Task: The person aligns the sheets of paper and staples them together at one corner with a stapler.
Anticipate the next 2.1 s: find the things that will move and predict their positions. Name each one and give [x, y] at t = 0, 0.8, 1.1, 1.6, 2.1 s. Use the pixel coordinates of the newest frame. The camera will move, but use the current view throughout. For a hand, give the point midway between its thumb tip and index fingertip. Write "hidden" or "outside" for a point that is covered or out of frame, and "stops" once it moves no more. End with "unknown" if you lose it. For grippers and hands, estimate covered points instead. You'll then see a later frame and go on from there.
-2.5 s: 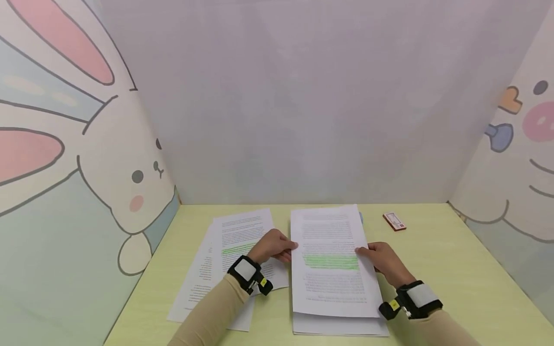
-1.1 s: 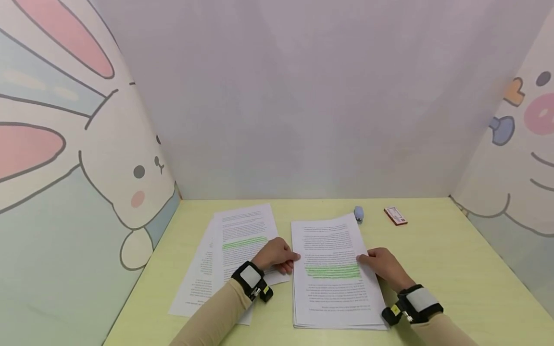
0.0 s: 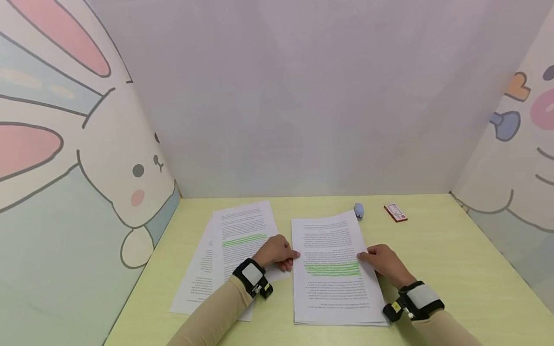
left hand: [299, 258] [296, 257] [293, 250] stops
right hand: [362, 258] [376, 250] [371, 246] stops

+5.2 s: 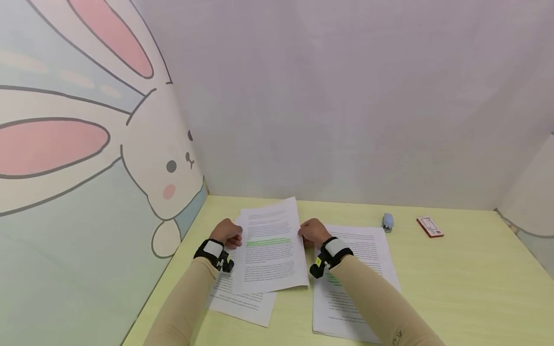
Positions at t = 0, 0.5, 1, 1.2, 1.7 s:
sheet with thin green highlight: [270, 245] [271, 241] [269, 239] [268, 236] [274, 225]
left hand: [242, 233] [246, 230] [246, 227] [245, 224] [249, 212]
right hand: [301, 233] [304, 231] [301, 227] [300, 224] [307, 212]

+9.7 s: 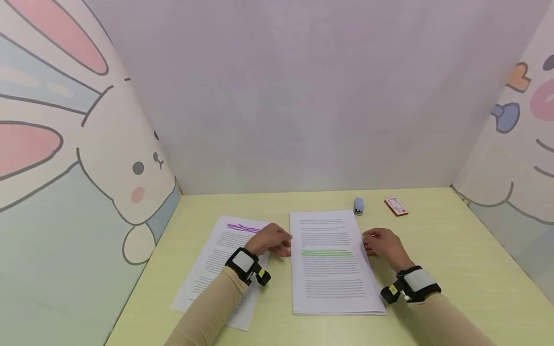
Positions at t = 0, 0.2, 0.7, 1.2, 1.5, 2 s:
sheet with purple scribble: [223, 266] [223, 266] [233, 269] [242, 258] [244, 253] [242, 253]
left hand: [295, 240] [293, 238] [261, 233] [257, 231] [258, 227] [223, 217]
right hand: [367, 236] [365, 236] [360, 231] [327, 226] [313, 227] [295, 217]

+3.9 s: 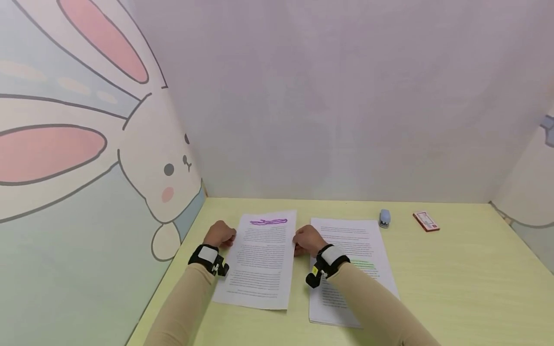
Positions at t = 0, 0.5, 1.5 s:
right hand: [296, 242] [302, 238] [298, 229]

